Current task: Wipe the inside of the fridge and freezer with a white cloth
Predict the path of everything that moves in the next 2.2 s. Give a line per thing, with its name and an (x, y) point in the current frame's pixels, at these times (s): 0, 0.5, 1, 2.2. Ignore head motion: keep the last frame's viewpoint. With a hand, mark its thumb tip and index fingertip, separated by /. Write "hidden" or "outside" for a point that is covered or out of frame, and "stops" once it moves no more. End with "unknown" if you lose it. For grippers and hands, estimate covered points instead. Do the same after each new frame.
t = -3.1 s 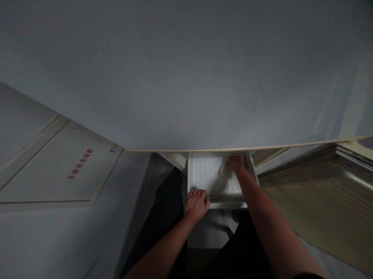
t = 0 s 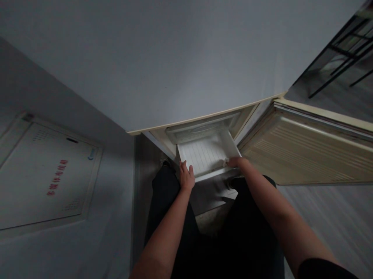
white cloth: (226, 163) (176, 161) (178, 157) (236, 148)
left hand: (190, 165)/(186, 161) (163, 164)/(164, 161) (168, 160)/(172, 159) (194, 175)/(188, 163)
right hand: (224, 166)/(226, 165) (174, 170)/(177, 159) (176, 164)/(178, 158) (232, 150)/(238, 145)

